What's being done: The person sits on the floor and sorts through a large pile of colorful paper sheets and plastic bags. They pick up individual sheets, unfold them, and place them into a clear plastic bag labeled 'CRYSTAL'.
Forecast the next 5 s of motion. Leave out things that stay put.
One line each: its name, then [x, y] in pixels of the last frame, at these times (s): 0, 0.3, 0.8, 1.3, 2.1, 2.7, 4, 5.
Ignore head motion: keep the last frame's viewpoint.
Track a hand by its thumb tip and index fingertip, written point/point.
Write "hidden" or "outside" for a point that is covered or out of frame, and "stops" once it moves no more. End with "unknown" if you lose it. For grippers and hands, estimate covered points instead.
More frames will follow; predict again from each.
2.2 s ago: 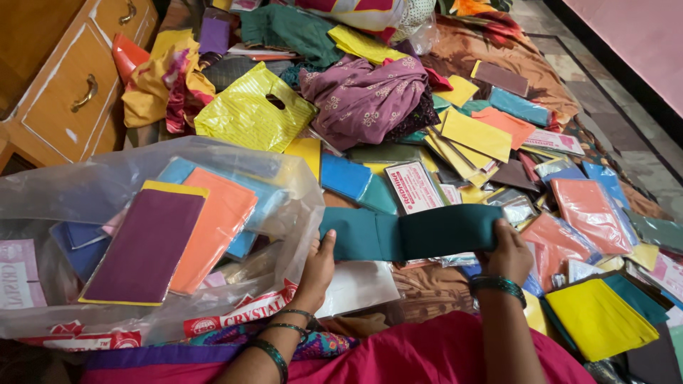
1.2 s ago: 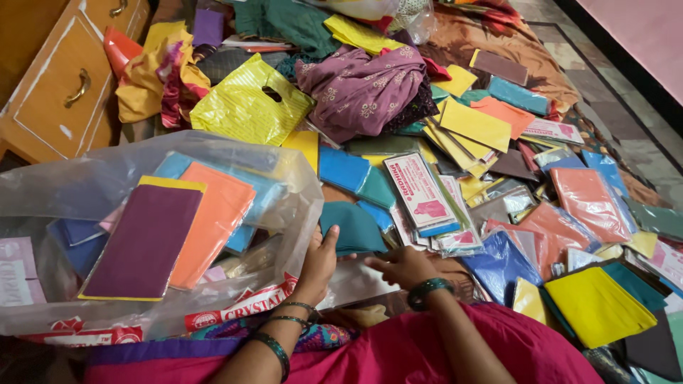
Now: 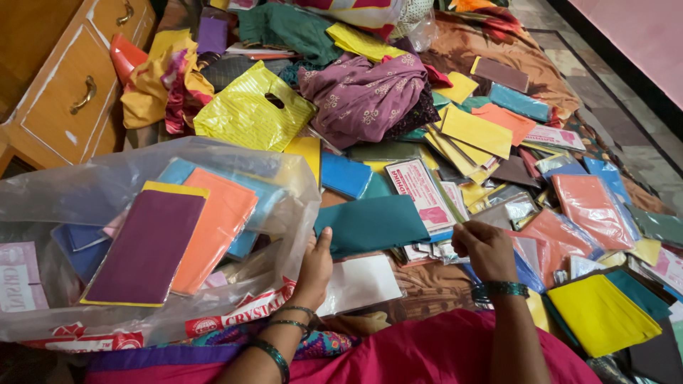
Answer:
dark teal folded cloth: [370, 224] [371, 225] [356, 216] [330, 203] [353, 222] [364, 223] [366, 224] [370, 220]
left hand: [325, 228]/[320, 221] [328, 229]/[323, 217] [312, 221]/[314, 210] [271, 204]/[271, 195] [319, 209]/[306, 183] [342, 223]/[328, 208] [328, 231]/[353, 227] [349, 244]/[341, 224]
right hand: [457, 225]/[454, 241] [456, 229]/[458, 235] [465, 228]/[465, 234] [488, 233]/[486, 237] [410, 251]/[415, 209] [414, 231]/[407, 223] [413, 233]/[411, 218] [419, 228]/[424, 214]

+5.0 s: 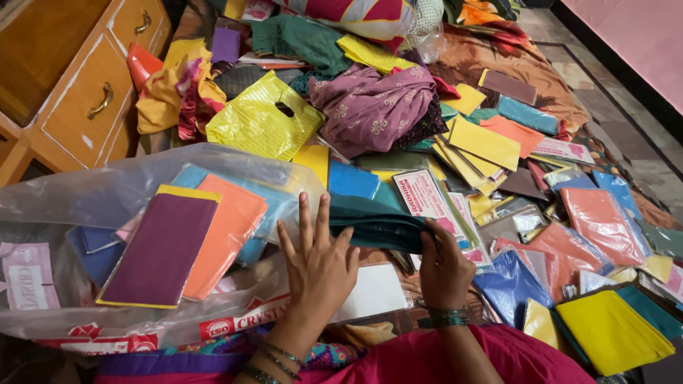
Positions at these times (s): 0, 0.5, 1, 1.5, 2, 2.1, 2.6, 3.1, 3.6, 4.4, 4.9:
dark teal folded cloth: [377, 226] [376, 225] [372, 234] [372, 232] [375, 231] [377, 231] [369, 237] [364, 230] [379, 231] [369, 221] [352, 222]
left hand: [356, 249]/[349, 230] [353, 242]/[345, 230] [346, 232]/[336, 226] [332, 230]/[332, 216] [334, 230]/[331, 227] [335, 230]/[332, 227] [350, 234]/[314, 200] [330, 237]/[304, 196] [333, 236]/[314, 199] [313, 218]/[313, 199] [320, 221]/[319, 208]
right hand: [426, 235]/[431, 221] [426, 235]/[431, 220] [409, 246]/[415, 230] [417, 240]/[423, 230] [421, 238]/[426, 230] [423, 237]/[426, 230] [414, 247]/[421, 238] [414, 244]/[420, 235] [435, 240]/[435, 234] [422, 253]/[412, 243] [479, 247]/[482, 251]

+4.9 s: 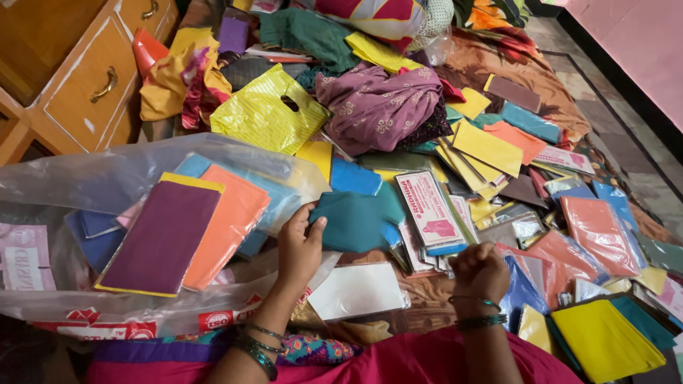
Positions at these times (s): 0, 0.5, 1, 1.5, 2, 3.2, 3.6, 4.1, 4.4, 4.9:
dark teal folded cloth: [356, 221] [372, 235] [378, 236] [374, 239] [376, 236] [349, 229] [376, 243] [387, 234] [386, 231] [382, 261]
left hand: [325, 219]/[324, 205] [341, 221]/[346, 207] [328, 223]/[318, 210] [321, 211]/[315, 205] [333, 216]/[337, 209] [340, 231]/[352, 212] [355, 248]/[368, 219] [347, 245]/[336, 186] [343, 235]/[348, 216] [358, 254]/[374, 240]
right hand: [481, 253]/[484, 257] [415, 243]/[407, 236] [412, 246]/[410, 241] [405, 250]/[402, 244] [412, 246]/[420, 222] [599, 271]/[580, 272] [419, 239]/[407, 235] [434, 238]/[436, 228] [443, 236]/[451, 224] [385, 267]/[391, 241]

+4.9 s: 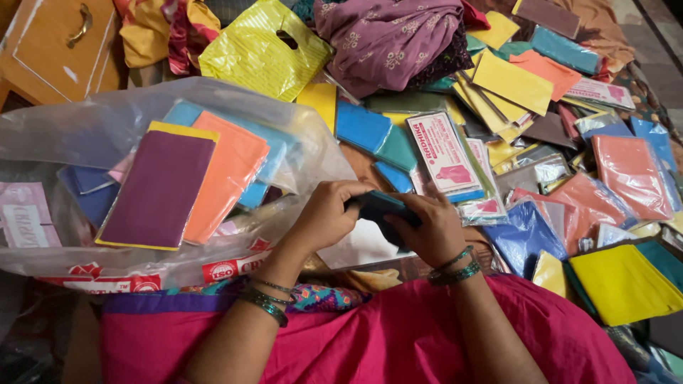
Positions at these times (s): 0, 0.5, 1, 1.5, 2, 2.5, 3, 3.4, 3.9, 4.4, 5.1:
dark teal folded cloth: [384, 211] [388, 213] [387, 202] [391, 201] [443, 166] [456, 171] [466, 170] [480, 175] [494, 176] [465, 190] [476, 186]
clear plastic sleeve with white card: [361, 245] [361, 245] [361, 245] [361, 245] [361, 245] [375, 248] [388, 196] [395, 151] [422, 194] [401, 207] [407, 189]
left hand: [359, 205]/[376, 189] [359, 203]/[370, 185] [344, 193]/[354, 175] [348, 187]/[361, 184] [393, 239]/[392, 198] [369, 243]/[358, 217] [370, 219]/[367, 192] [377, 193]/[367, 165] [382, 217]/[379, 207] [355, 209]/[365, 196] [390, 218]/[391, 188]
right hand: [388, 217]/[394, 191] [393, 211]/[409, 185] [432, 211]/[430, 197] [423, 207]/[428, 173] [445, 185]/[455, 183] [450, 185]/[462, 182] [458, 181]/[472, 178] [464, 181]/[470, 178] [484, 177]/[482, 166] [454, 194]/[449, 191] [449, 192]/[458, 186]

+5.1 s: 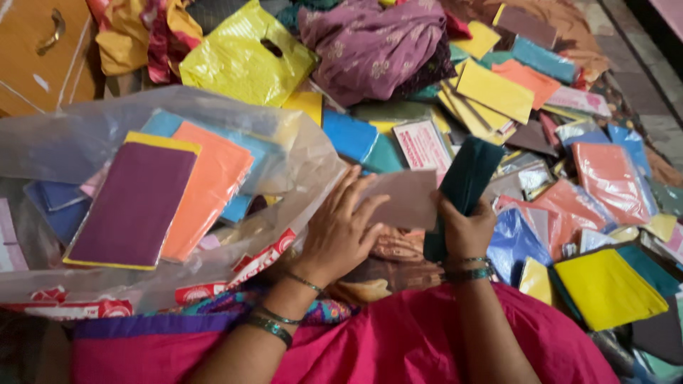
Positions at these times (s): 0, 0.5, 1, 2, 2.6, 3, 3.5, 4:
dark teal folded cloth: [464, 192] [436, 203] [416, 212] [385, 214] [387, 231] [389, 210] [402, 223] [378, 217]
clear plastic sleeve with white card: [397, 199] [367, 199] [358, 207] [349, 202] [347, 201] [349, 188] [365, 138] [341, 159]
left hand: [379, 226]/[380, 196] [398, 227]/[379, 207] [387, 224]/[375, 217] [368, 212]/[362, 212] [376, 215]/[368, 215] [392, 234]/[390, 230] [366, 206]/[368, 188] [353, 189]/[350, 176]
right hand: [438, 198]/[446, 192] [412, 205]/[419, 204] [392, 214]/[400, 210] [408, 226]/[404, 209] [395, 234]/[392, 228] [397, 224]/[401, 199] [403, 220]/[413, 215] [373, 233]/[392, 198]

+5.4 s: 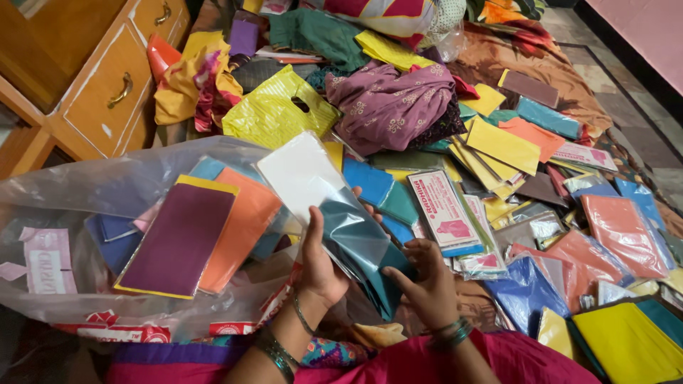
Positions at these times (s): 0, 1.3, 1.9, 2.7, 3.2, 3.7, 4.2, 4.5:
dark teal folded cloth: [363, 251] [377, 264] [358, 251] [351, 221] [367, 219] [363, 221] [348, 191] [135, 252]
clear plastic sleeve with white card: [326, 205] [363, 227] [311, 197] [348, 216] [367, 219] [363, 221] [348, 191] [135, 252]
left hand: [309, 207]/[357, 189] [332, 227]/[397, 231] [299, 198]/[349, 184] [346, 225]/[371, 216] [361, 233]/[376, 231] [354, 232]/[368, 226] [365, 221]/[373, 228] [228, 213]/[245, 183]
right hand: [387, 269]/[401, 250] [329, 337]/[357, 254] [398, 274]/[411, 245] [392, 275]/[387, 266] [394, 269]/[393, 267] [380, 280]/[383, 257] [426, 258]/[421, 248] [413, 252]/[421, 228]

